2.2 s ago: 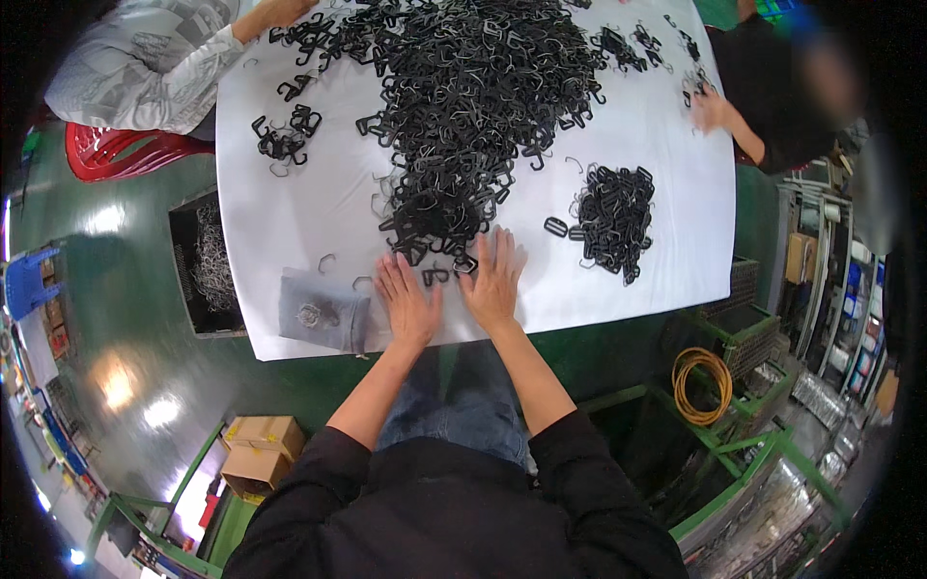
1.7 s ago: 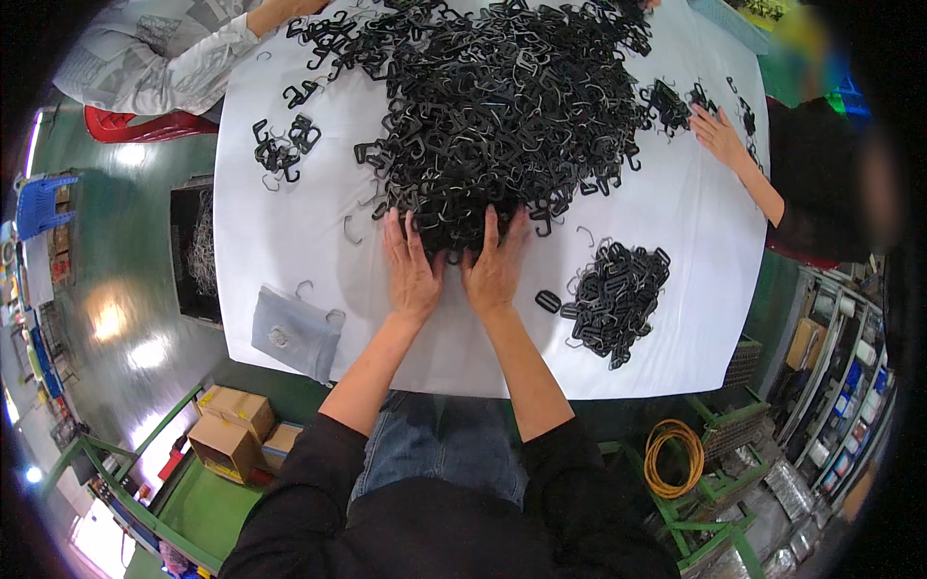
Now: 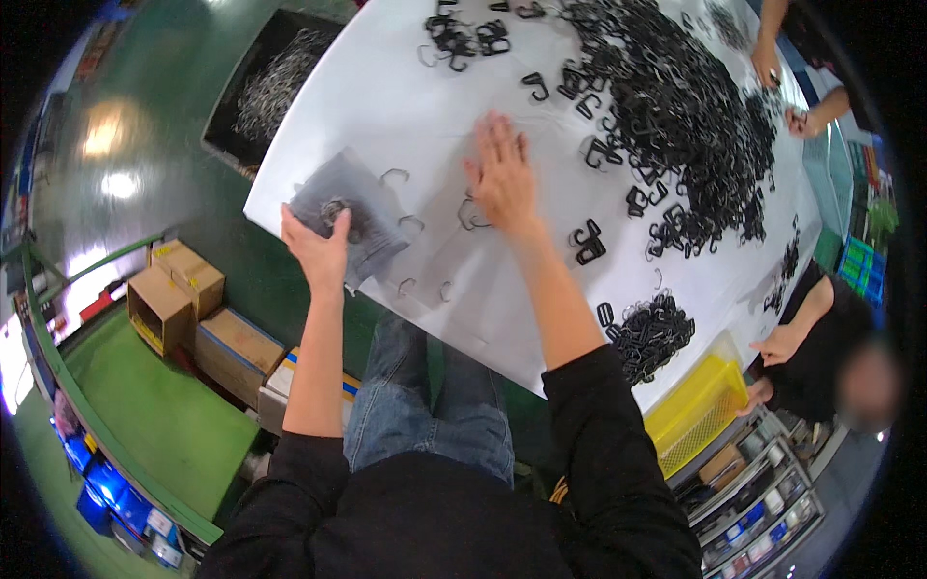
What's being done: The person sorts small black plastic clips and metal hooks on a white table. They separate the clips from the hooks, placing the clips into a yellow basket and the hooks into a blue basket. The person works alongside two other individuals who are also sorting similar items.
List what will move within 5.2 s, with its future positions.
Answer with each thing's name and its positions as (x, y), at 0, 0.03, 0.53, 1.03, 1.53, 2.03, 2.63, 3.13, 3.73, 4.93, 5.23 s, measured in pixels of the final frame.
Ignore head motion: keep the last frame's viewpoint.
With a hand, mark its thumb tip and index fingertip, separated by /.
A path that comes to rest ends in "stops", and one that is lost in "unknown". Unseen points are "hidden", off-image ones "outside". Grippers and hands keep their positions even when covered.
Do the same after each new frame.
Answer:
grey plastic pouch: (349, 220) (348, 218) (298, 207) (254, 273) (364, 189) (357, 186) stops
pile of black slotted buckles: (649, 337) (649, 337) (649, 337) (649, 337) (649, 337) (631, 328) (619, 331) stops
bunch of thin metal hooks: (435, 224) (422, 233) (435, 204) hidden hidden hidden hidden hidden hidden hidden hidden
handful of black slotted buckles: hidden hidden hidden hidden hidden hidden hidden (698, 334) (694, 364) (698, 356) (698, 354)
handful of black slotted buckles: hidden hidden hidden hidden hidden hidden (637, 288) (624, 292) (663, 285) (669, 301) (656, 305)
left hand: (348, 207)/(290, 192) (345, 211)/(280, 203) (283, 202)/(283, 194) (243, 271)/(246, 249) (378, 165)/(372, 126) (645, 313)/(664, 295) (643, 292)/(637, 284) (633, 296)/(626, 292) (668, 295)/(662, 281) (684, 295)/(685, 286) (658, 318)/(658, 297)
right hand: (470, 164)/(485, 127) (448, 175)/(460, 135) (411, 249)/(466, 226) (235, 95)/(251, 55) (617, 329)/(653, 334) (650, 318)/(672, 306) (674, 341)/(678, 337) (696, 322)/(697, 316) (702, 348)/(696, 341) (654, 311)/(656, 310) (691, 334)/(687, 331)

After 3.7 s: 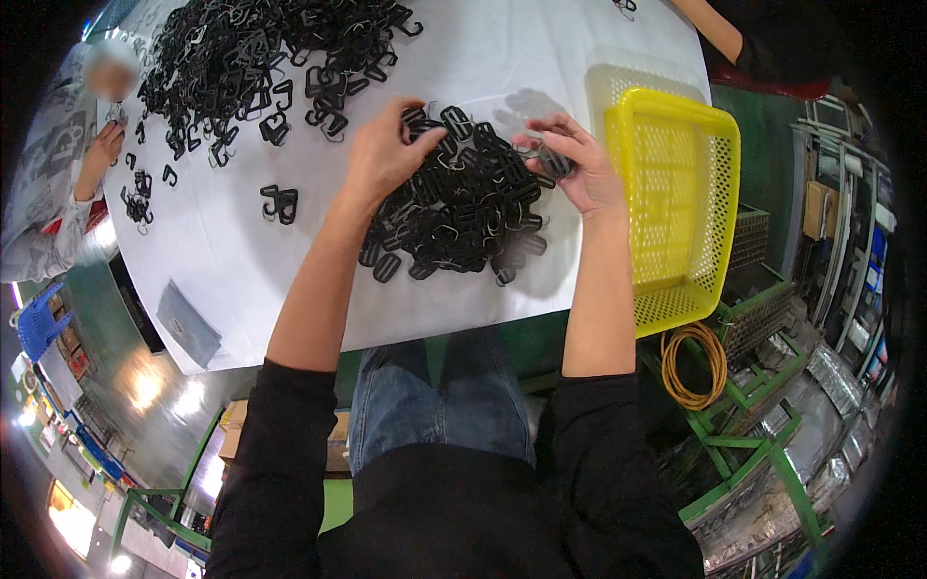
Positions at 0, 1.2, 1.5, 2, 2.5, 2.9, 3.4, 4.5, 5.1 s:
small cluster of black hook-shaped clips: (280, 204) (280, 204) (280, 204) (280, 204) (280, 204) (280, 204) (280, 204) (280, 204) (224, 151)
handful of black slotted buckles: (552, 158) (567, 138) (570, 134) (563, 167) (509, 122) (643, 224) (654, 245) stops
handful of black slotted buckles: (417, 127) (386, 152) (446, 148) (434, 144) (423, 140) (476, 153) (558, 181) hidden hidden
left hand: (433, 129)/(418, 125) (387, 127)/(397, 111) (467, 156)/(443, 139) (481, 172)/(465, 136) (420, 145)/(412, 146) (533, 160)/(525, 169) (562, 167)/(548, 173) (690, 220)/(686, 197) (269, 166)/(243, 147)
right hand: (544, 127)/(538, 126) (477, 148)/(484, 143) (529, 125)/(535, 124) (546, 127)/(541, 133) (489, 127)/(507, 131) (637, 218)/(640, 226) (558, 202)/(565, 174) (535, 181)/(542, 173) (579, 176)/(572, 168)

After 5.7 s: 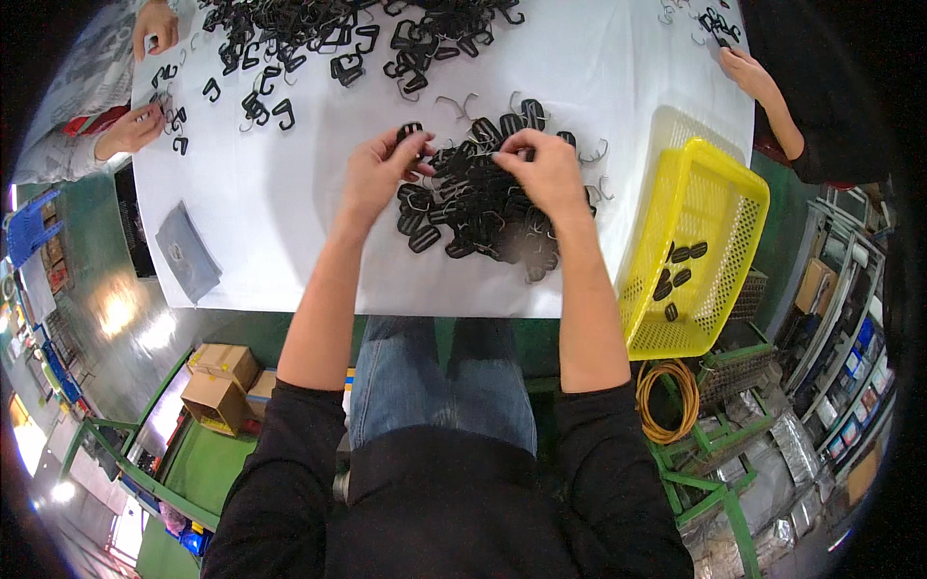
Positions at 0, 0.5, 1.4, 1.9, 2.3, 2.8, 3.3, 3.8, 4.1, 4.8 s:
handful of black slotted buckles: (410, 136) (436, 150) (468, 141) (433, 158) hidden hidden hidden hidden hidden hidden
handful of black slotted buckles: hidden hidden hidden hidden hidden hidden (436, 132) (404, 164) (383, 153) (381, 166)
handful of black slotted buckles: hidden hidden hidden hidden hidden hidden (547, 129) (497, 144) (550, 148) (510, 154)
left hand: (419, 147)/(426, 132) (466, 156)/(455, 148) (478, 153)/(468, 129) (435, 137)/(445, 131) (684, 265)/(685, 261) (521, 137)/(490, 115) (435, 119)/(434, 111) (440, 166)/(429, 162) (415, 145)/(409, 147) (394, 155)/(379, 166)
right hand: (500, 156)/(507, 150) (556, 154)/(566, 150) (522, 178)/(527, 172) (548, 189)/(552, 187) (675, 258)/(675, 260) (591, 165)/(591, 157) (542, 141)/(563, 121) (480, 157)/(512, 142) (524, 150)/(535, 152) (512, 151)/(524, 152)

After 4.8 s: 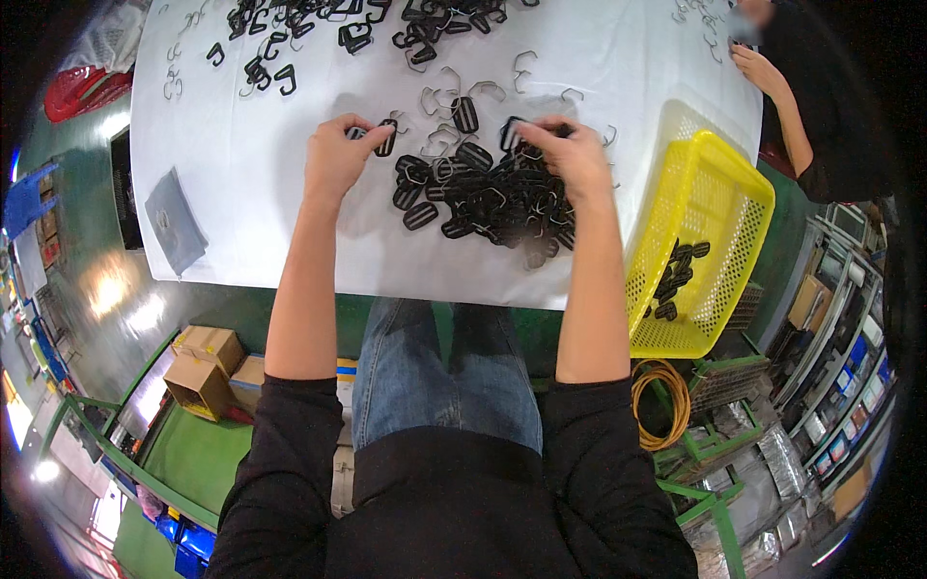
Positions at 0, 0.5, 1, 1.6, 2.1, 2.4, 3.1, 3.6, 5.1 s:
pile of black slotted buckles: (492, 195) (492, 195) (492, 195) (492, 195) (492, 195) (492, 195) (492, 195) (509, 181) (517, 213)
handful of black slotted buckles: (381, 138) (377, 153) (391, 158) (339, 184) (405, 184) (382, 179) hidden hidden hidden
handful of black slotted buckles: (516, 133) (596, 183) (531, 143) (464, 110) (488, 163) (518, 150) hidden hidden hidden
left hand: (396, 127)/(379, 138) (376, 145)/(367, 164) (399, 152)/(387, 164) (343, 164)/(347, 160) (424, 195)/(399, 174) (403, 176)/(395, 173) (696, 285)/(688, 262) (504, 215)/(506, 191) (465, 131)/(462, 131)
right hand: (519, 129)/(530, 133) (571, 159)/(570, 155) (464, 160)/(486, 151) (463, 128)/(484, 124) (472, 180)/(490, 163) (489, 168)/(505, 157) (672, 279)/(674, 275) (531, 205)/(546, 191) (550, 146)/(557, 127)

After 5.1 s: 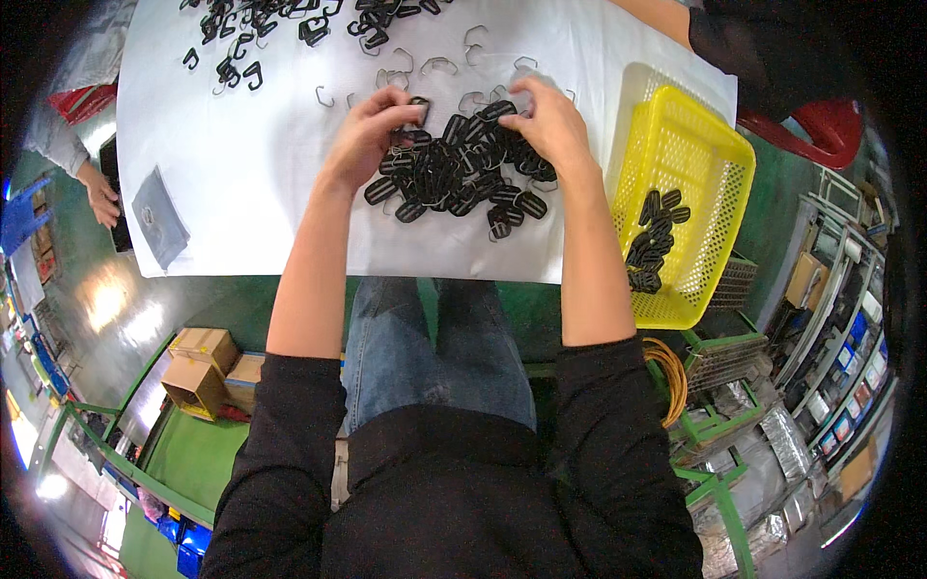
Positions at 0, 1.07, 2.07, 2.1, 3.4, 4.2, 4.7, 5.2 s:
handful of black slotted buckles: (414, 113) hidden (440, 121) (439, 119) (495, 139) hidden hidden hidden
left hand: (416, 105)/(416, 107) (478, 130)/(455, 117) (441, 109)/(436, 108) (441, 105)/(439, 107) (491, 146)/(484, 128) (539, 161)/(540, 133) (490, 108)/(492, 108) (528, 152)/(541, 125)
right hand: (510, 117)/(516, 98) (508, 145)/(525, 139) (569, 130)/(578, 124) (570, 130)/(579, 124) (530, 167)/(544, 163) (608, 215)/(621, 200) (567, 154)/(568, 149) (576, 162)/(581, 156)

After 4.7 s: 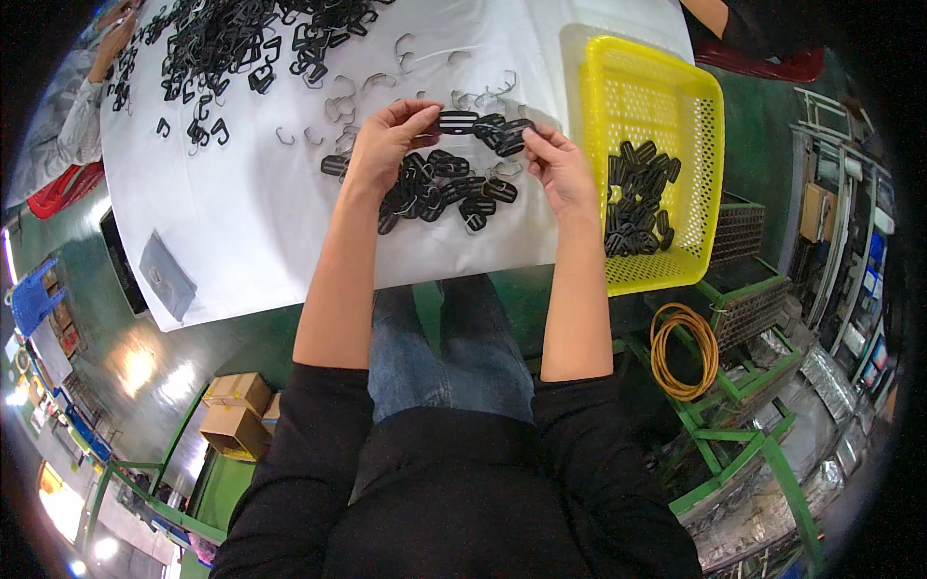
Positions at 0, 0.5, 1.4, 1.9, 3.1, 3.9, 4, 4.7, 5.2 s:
pile of black slotted buckles: (432, 185) (432, 185) (432, 185) (432, 185) (432, 185) (406, 184) stops
handful of black slotted buckles: (511, 138) (526, 142) (548, 175) (555, 173) (603, 181) hidden hidden hidden hidden
left hand: (433, 108)/(439, 108) (487, 141)/(492, 112) (479, 136)/(462, 127) (461, 159)/(446, 148) (544, 109)/(555, 116) (438, 169)/(435, 149) (421, 138)/(416, 126) (422, 148)/(407, 134) (475, 178)/(457, 153)
right hand: (523, 132)/(525, 128) (534, 139)/(539, 131) (564, 158)/(560, 155) (548, 163)/(545, 159) (592, 183)/(586, 183) (489, 183)/(502, 164) (498, 171)/(512, 153) (483, 144)/(490, 135) (487, 205)/(500, 192)

